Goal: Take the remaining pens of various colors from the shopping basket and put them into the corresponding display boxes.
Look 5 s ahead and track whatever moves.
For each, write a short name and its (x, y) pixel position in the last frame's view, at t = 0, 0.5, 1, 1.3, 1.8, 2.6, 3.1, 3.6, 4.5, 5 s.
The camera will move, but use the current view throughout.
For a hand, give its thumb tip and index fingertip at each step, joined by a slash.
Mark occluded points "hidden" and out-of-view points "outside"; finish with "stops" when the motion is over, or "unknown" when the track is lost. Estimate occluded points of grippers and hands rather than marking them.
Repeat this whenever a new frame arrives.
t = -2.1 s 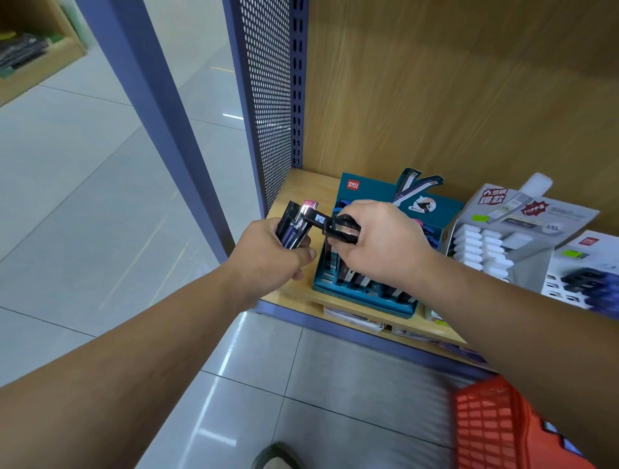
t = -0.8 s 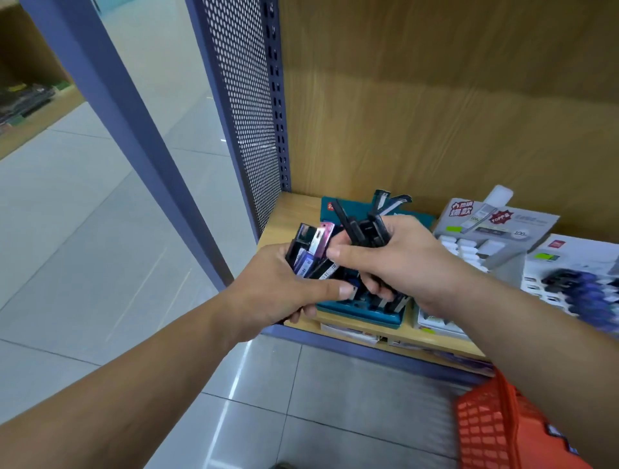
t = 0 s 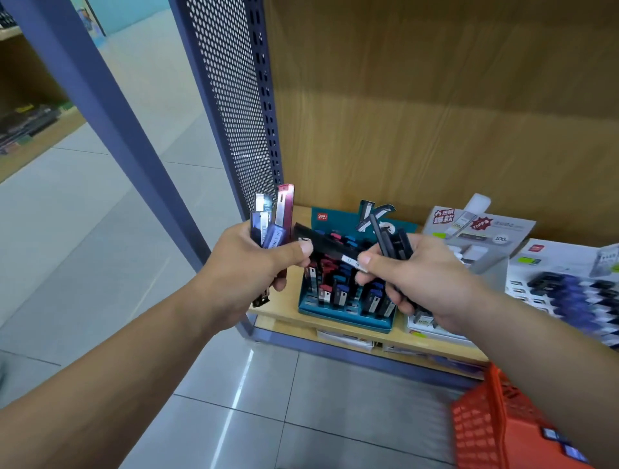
bunch of black lead cases: (399, 256) (426, 279) (437, 293) (440, 299) (450, 310) (442, 288) (400, 298) (403, 250) (348, 199) (339, 211)
purple lead case: (274, 238) (294, 233) (338, 269) (347, 273) (358, 281) (303, 259) (343, 275) (328, 283) (279, 261) (273, 260)
red lead case with pink cap: (284, 209) (312, 204) (365, 256) (376, 264) (387, 272) (316, 229) (364, 246) (347, 265) (322, 232) (307, 249)
black and silver lead case: (329, 248) (357, 258) (356, 290) hidden hidden hidden hidden hidden hidden hidden
left hand: (308, 244)/(298, 243) (327, 242)/(324, 230) (348, 276)/(338, 277) (355, 283)/(344, 284) (366, 294)/(354, 291) (330, 271)/(334, 265) (369, 291)/(370, 284) (350, 290)/(348, 291) (300, 261)/(296, 256) (291, 265)/(288, 261)
right hand: (362, 256)/(367, 260) (382, 269)/(391, 282) (403, 287)/(407, 297) (408, 289)/(408, 298) (414, 311)/(419, 307) (399, 292)/(387, 273) (369, 323)/(400, 314) (356, 245)/(358, 249) (334, 211)/(343, 216) (318, 231)/(328, 229)

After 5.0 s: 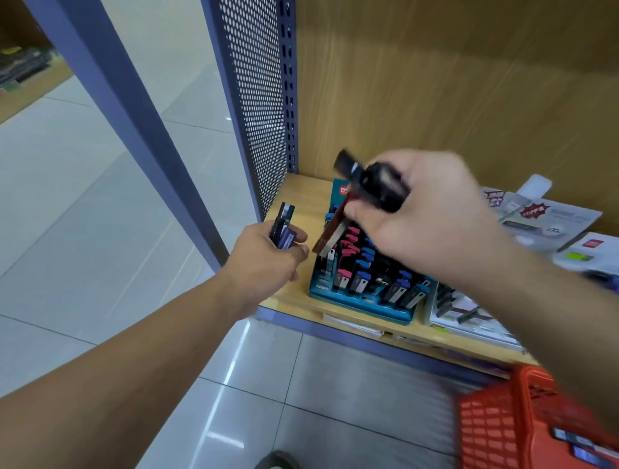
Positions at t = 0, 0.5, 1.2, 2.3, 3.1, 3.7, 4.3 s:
bunch of black lead cases: (377, 185) (331, 235) (329, 235) (422, 233) (413, 237) (450, 230) (472, 229)
purple lead case: (286, 239) (298, 247) (291, 250) (349, 252) (360, 292) (369, 263) (290, 233)
red lead case with pink cap: (334, 229) (318, 258) hidden hidden hidden hidden hidden
black and silver lead case: (280, 222) (293, 231) (283, 231) (323, 265) (351, 261) (375, 236) (379, 232)
teal lead case with blue cap: hidden hidden hidden (344, 212) hidden hidden (304, 202)
left hand: (306, 246)/(303, 240) (320, 261)/(318, 253) (314, 261)/(306, 259) (377, 271)/(368, 282) (382, 307)/(351, 317) (384, 268)/(388, 271) (338, 237)/(297, 257)
right hand: (349, 208)/(362, 206) (325, 253)/(336, 249) (327, 256)/(342, 250) (373, 227)/(367, 229) (363, 254)/(370, 247) (401, 226)/(396, 222) (421, 220)/(417, 220)

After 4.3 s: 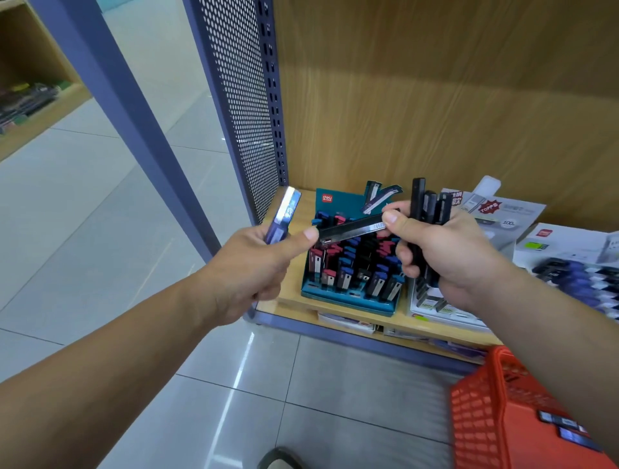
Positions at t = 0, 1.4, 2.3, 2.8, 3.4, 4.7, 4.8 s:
bunch of black lead cases: (428, 222) (454, 266) (477, 287) (455, 267) (465, 240) (396, 208) (399, 209)
purple lead case: (277, 233) (346, 275) (357, 249) (356, 238) (355, 266) (292, 211) (296, 217)
black and silver lead case: (352, 229) (366, 287) hidden hidden hidden hidden hidden
teal lead case with blue cap: (287, 207) (376, 271) (385, 241) (386, 213) (396, 246) (309, 225) (311, 228)
left hand: (317, 234)/(284, 253) (353, 285)/(342, 289) (383, 260)/(360, 268) (393, 232)/(401, 241) (399, 253)/(415, 268) (300, 212)/(306, 212) (306, 217)/(313, 217)
right hand: (387, 218)/(385, 218) (413, 263)/(418, 265) (447, 271)/(423, 269) (426, 247)/(413, 263) (422, 216)/(426, 237) (370, 217)/(371, 224) (373, 218)/(374, 225)

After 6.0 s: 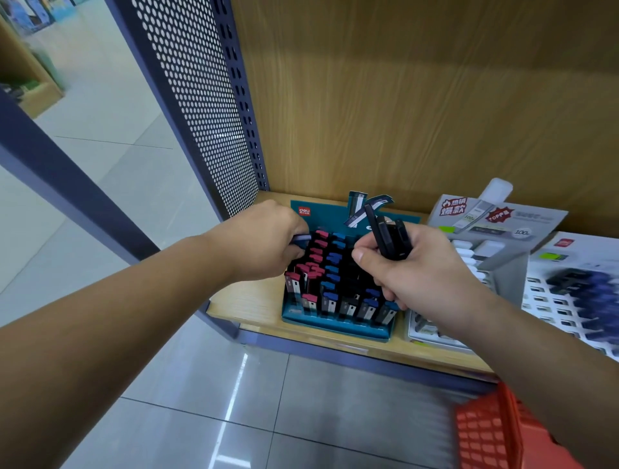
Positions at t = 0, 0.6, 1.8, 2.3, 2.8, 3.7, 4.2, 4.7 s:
bunch of black lead cases: (390, 238) (386, 240) (309, 224) (297, 234) (305, 235) (297, 227) (342, 268) (368, 241)
purple lead case: (301, 238) (282, 235) (248, 275) (241, 280) (239, 280) (240, 275) (244, 234) (276, 268)
left hand: (297, 248)/(286, 253) (300, 245)/(304, 245) (281, 271)/(286, 272) (281, 284)/(281, 276) (282, 285)/(279, 274) (283, 281)/(275, 271) (288, 226)/(295, 232) (333, 260)/(318, 286)
right hand: (358, 249)/(361, 255) (356, 251)/(357, 255) (296, 238)/(314, 246) (299, 249)/(313, 246) (307, 250)/(315, 245) (282, 257)/(302, 250) (293, 263)/(292, 281) (357, 195)/(338, 213)

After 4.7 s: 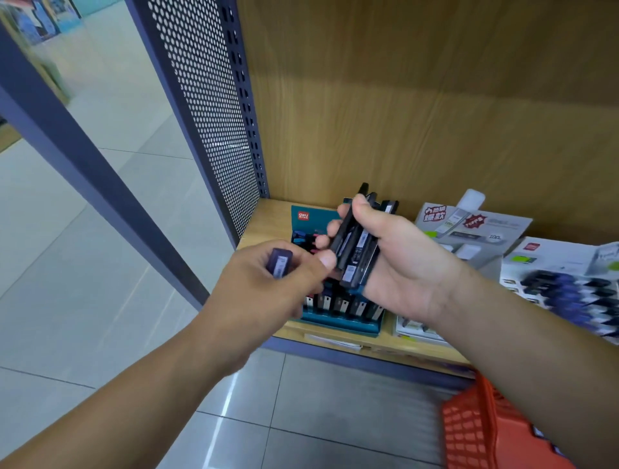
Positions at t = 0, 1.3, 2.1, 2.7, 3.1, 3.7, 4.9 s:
bunch of black lead cases: (359, 242) (364, 240) (348, 227) (343, 233) (343, 233) (344, 232) (315, 233)
purple lead case: (280, 263) (246, 246) (234, 232) (256, 258) (254, 269) (281, 244) (265, 243)
dark lead case with blue cap: hidden (314, 249) (273, 248) (284, 263) (278, 267) (292, 258) (289, 258)
left hand: (328, 256)/(316, 279) (306, 259)/(303, 233) (260, 231)/(264, 239) (270, 258)/(279, 256) (263, 272)/(277, 264) (286, 247)/(276, 255) (288, 257)/(288, 261)
right hand: (349, 202)/(333, 217) (330, 222)/(339, 241) (324, 236)/(335, 245) (320, 241)/(332, 247) (319, 241)/(332, 248) (322, 241)/(332, 247) (296, 249)/(306, 253)

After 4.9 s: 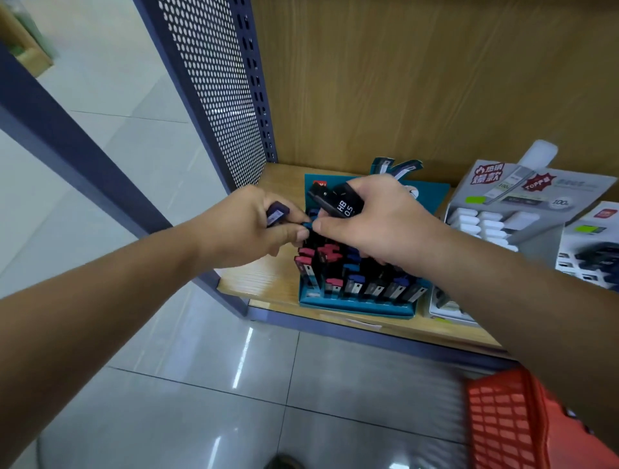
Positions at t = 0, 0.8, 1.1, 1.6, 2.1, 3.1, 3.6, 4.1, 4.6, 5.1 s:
bunch of black lead cases: (339, 200) (314, 212) (307, 225) (299, 229) (318, 216) (305, 230) (306, 231) (536, 268) outside outside
purple lead case: (277, 214) (248, 258) (249, 255) (255, 252) (255, 253) (255, 254) (251, 253) (331, 246) outside outside
left hand: (304, 230)/(305, 235) (294, 266)/(294, 250) (292, 266)/(294, 252) (302, 269)/(298, 254) (299, 272)/(297, 258) (299, 272)/(294, 257) (298, 278)/(289, 257) (370, 204)/(394, 218) outside outside
right hand: (315, 220)/(327, 225) (304, 231)/(325, 233) (310, 239)/(330, 238) (298, 243)/(315, 245) (321, 229)/(337, 225) (319, 239)/(332, 235) (316, 247)/(332, 240) (451, 235)/(471, 260) outside outside

